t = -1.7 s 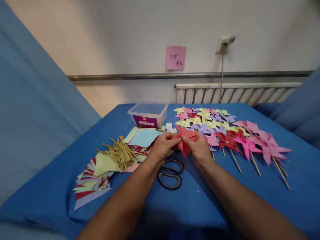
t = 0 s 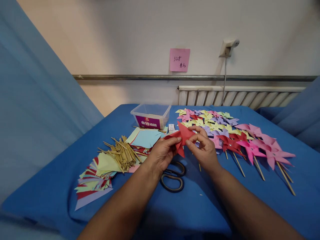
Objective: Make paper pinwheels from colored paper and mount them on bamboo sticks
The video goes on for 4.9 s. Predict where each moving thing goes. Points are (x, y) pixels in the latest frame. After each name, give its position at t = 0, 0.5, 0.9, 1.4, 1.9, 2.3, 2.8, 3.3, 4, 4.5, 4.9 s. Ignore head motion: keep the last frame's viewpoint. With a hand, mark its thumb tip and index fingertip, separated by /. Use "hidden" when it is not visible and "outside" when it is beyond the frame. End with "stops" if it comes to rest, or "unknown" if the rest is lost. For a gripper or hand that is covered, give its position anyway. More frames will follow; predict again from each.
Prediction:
red paper pinwheel: (182, 138) (183, 141) (182, 141) (182, 142) (185, 145) (185, 143) (186, 138) (182, 137) (178, 136) (181, 137) (183, 137)
left hand: (183, 139)/(181, 135) (185, 140)/(183, 136) (186, 141)/(184, 137) (186, 141)/(184, 138) (186, 146)/(188, 141) (186, 146)/(183, 147) (186, 140)/(184, 136) (181, 137)/(180, 134) (175, 135)/(177, 132) (182, 138)/(182, 135) (184, 138)/(183, 137)
right hand: (187, 142)/(188, 145) (187, 143)/(190, 147) (187, 143)/(190, 147) (187, 143)/(189, 147) (188, 141)/(188, 131) (184, 143)/(186, 135) (189, 136)/(190, 134) (192, 136)/(195, 127) (186, 145)/(182, 144) (184, 143)/(186, 145) (185, 140)/(189, 145)

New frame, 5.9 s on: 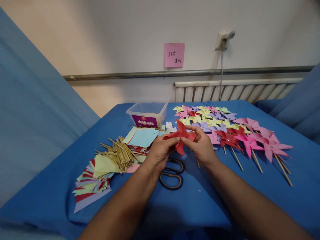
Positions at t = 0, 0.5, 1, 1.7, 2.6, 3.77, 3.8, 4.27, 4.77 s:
red paper pinwheel: (181, 137) (182, 137) (166, 128) (168, 128) stops
left hand: (183, 138)/(183, 135) (185, 140)/(181, 139) (169, 129)/(165, 130) (169, 130)/(166, 129) (170, 130)/(167, 130) stops
right hand: (182, 138)/(186, 127) (182, 139)/(186, 128) (183, 137)/(181, 136) (177, 144)/(174, 144) (176, 144)/(173, 143) (174, 136)/(178, 140) (175, 135)/(178, 139) (181, 130)/(184, 136) (177, 133)/(182, 143)

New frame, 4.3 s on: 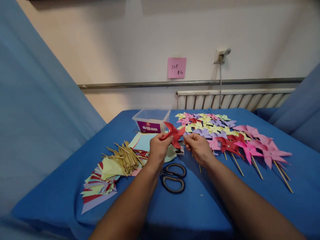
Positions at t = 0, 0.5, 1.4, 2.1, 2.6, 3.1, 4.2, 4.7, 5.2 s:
small metal pin: (183, 136) (180, 140) hidden (180, 139) (179, 141) hidden hidden hidden hidden
left hand: (175, 137)/(172, 138) (173, 136)/(170, 137) (171, 135)/(168, 136) (171, 135)/(168, 136) (174, 138)/(172, 139) (178, 142)/(178, 141) (180, 139)/(178, 138) stops
right hand: (184, 135)/(187, 141) (180, 138)/(185, 148) (181, 149)/(179, 143) (179, 139)/(184, 149) (179, 141)/(181, 142) (178, 143)/(179, 143) (182, 140)/(182, 141) stops

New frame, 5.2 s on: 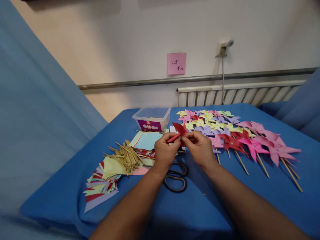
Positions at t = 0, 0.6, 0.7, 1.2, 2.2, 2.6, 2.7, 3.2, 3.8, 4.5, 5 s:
right hand: (183, 138)/(183, 140) (181, 136)/(183, 139) (181, 135)/(183, 139) (182, 136)/(185, 128) (182, 138)/(182, 135) stops

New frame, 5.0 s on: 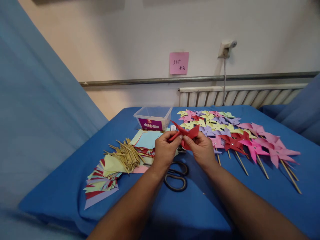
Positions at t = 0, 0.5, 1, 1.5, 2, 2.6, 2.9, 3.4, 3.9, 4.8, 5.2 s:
red paper pinwheel: (183, 135) (183, 135) (183, 135) (183, 135) (184, 135) (186, 135) (185, 135) (185, 134) (185, 135) (183, 135) (191, 130)
left hand: (183, 136)/(182, 134) (182, 137)/(182, 136) (182, 137)/(182, 136) (183, 137)/(183, 136) (183, 138)/(183, 137) (185, 136)/(183, 134) (185, 136)/(183, 134) (184, 136)/(183, 135) (185, 137)/(182, 135) (183, 137)/(181, 138) (183, 137)/(177, 130)
right hand: (184, 137)/(185, 135) (184, 137)/(185, 137) (184, 137)/(184, 135) (184, 137)/(184, 134) (184, 138)/(185, 134) (186, 136)/(187, 132) (186, 136)/(186, 132) (185, 136)/(186, 133) (187, 136)/(187, 132) (183, 137)/(183, 134) (189, 133)/(190, 132)

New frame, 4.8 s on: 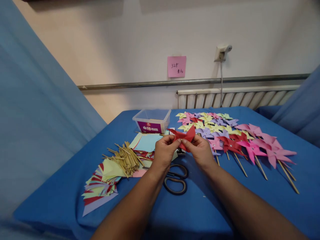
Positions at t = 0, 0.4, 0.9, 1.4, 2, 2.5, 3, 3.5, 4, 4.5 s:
red paper pinwheel: (182, 138) (191, 133) (182, 134) (179, 130) (176, 137) (146, 124) (148, 124) (153, 125) (169, 133) (164, 130)
left hand: (183, 140)/(180, 140) (182, 139)/(176, 133) (187, 144)/(185, 136) (185, 142)/(181, 132) (177, 137)/(175, 140) (148, 126)/(146, 127) (150, 126)/(147, 126) (156, 127)/(153, 129) (171, 134)/(168, 133) (167, 132)/(164, 132)
right hand: (182, 140)/(182, 137) (188, 135)/(189, 134) (187, 141)/(184, 139) (183, 144)/(179, 135) (185, 147)/(178, 141) (155, 178)/(150, 174) unknown

